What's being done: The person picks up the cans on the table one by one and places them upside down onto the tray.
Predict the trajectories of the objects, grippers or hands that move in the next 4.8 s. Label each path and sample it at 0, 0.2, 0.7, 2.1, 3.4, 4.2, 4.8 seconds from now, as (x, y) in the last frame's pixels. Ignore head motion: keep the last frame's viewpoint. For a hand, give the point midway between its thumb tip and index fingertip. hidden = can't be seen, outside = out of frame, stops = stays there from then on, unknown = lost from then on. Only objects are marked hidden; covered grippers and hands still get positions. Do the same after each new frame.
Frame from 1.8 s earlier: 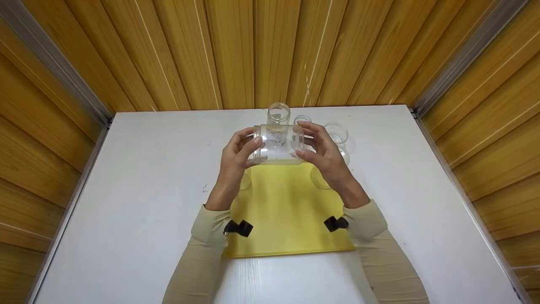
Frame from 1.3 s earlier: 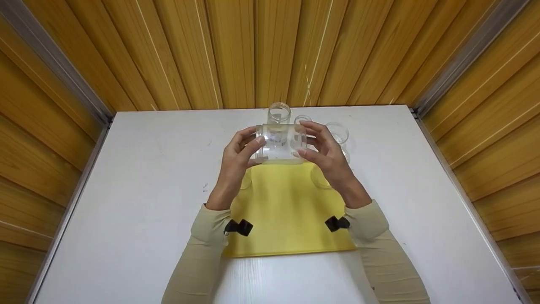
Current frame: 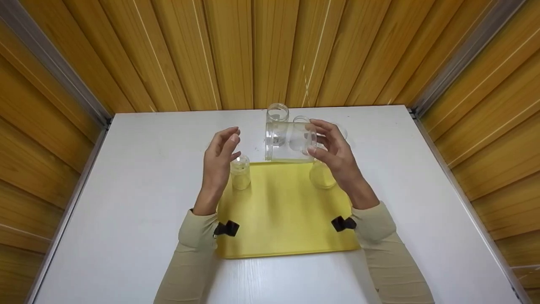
large clear plastic jar: (290, 141) (292, 141) (294, 141) (297, 143) (299, 147) (302, 153) (304, 155)
left hand: (241, 135) (239, 137) (231, 138) (225, 154) (225, 166) (225, 173) (225, 173)
right hand: (315, 138) (316, 138) (318, 137) (321, 139) (323, 143) (316, 151) (315, 153)

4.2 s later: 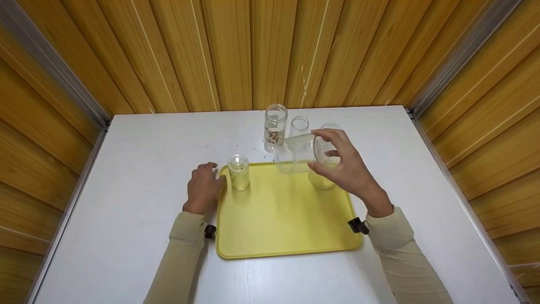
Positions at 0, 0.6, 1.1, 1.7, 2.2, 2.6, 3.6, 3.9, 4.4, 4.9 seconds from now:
large clear plastic jar: (300, 153) (303, 155) (305, 157) (307, 161) (309, 165) (312, 169) (319, 180) (321, 181) (326, 186) (328, 189)
right hand: (315, 151) (314, 153) (315, 156) (313, 160) (313, 164) (314, 167) (320, 177) (322, 179) (326, 182) (328, 184)

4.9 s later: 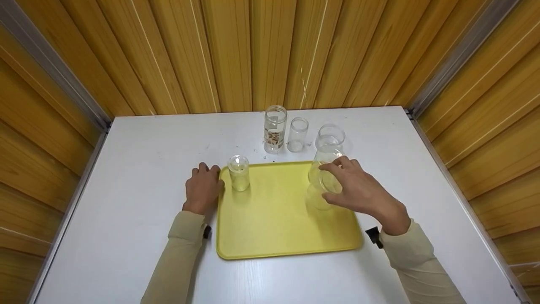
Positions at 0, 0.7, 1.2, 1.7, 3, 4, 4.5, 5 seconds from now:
large clear plastic jar: (327, 189) (329, 194) (331, 196) (332, 200) (334, 203) stops
right hand: (327, 184) (330, 189) (328, 193) (330, 196) (331, 200) stops

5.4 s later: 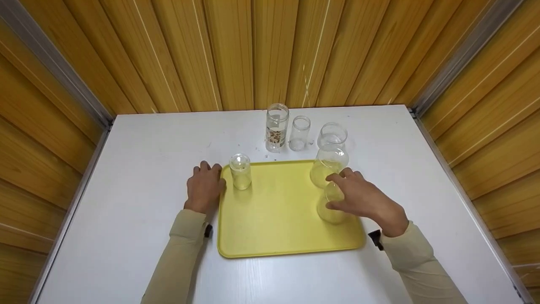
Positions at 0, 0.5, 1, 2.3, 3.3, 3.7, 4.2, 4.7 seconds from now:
right hand: (332, 197) (332, 191) (331, 179) (335, 153) (338, 143) (338, 139) (339, 135) (341, 133)

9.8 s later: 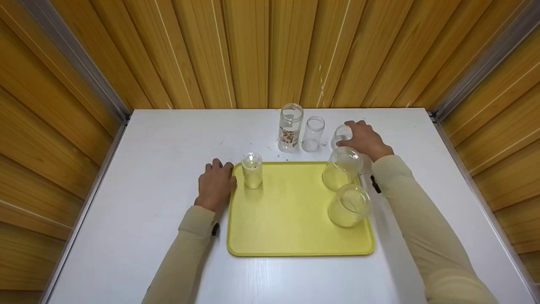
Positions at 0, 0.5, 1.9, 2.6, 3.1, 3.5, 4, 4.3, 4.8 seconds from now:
short clear plastic jar: (346, 139) (346, 139) (350, 137) (356, 136) (359, 137) (360, 136) (361, 133) stops
right hand: (346, 136) (346, 136) (350, 132) (356, 133) (358, 135) (359, 134) (360, 130) (360, 128) (361, 125)

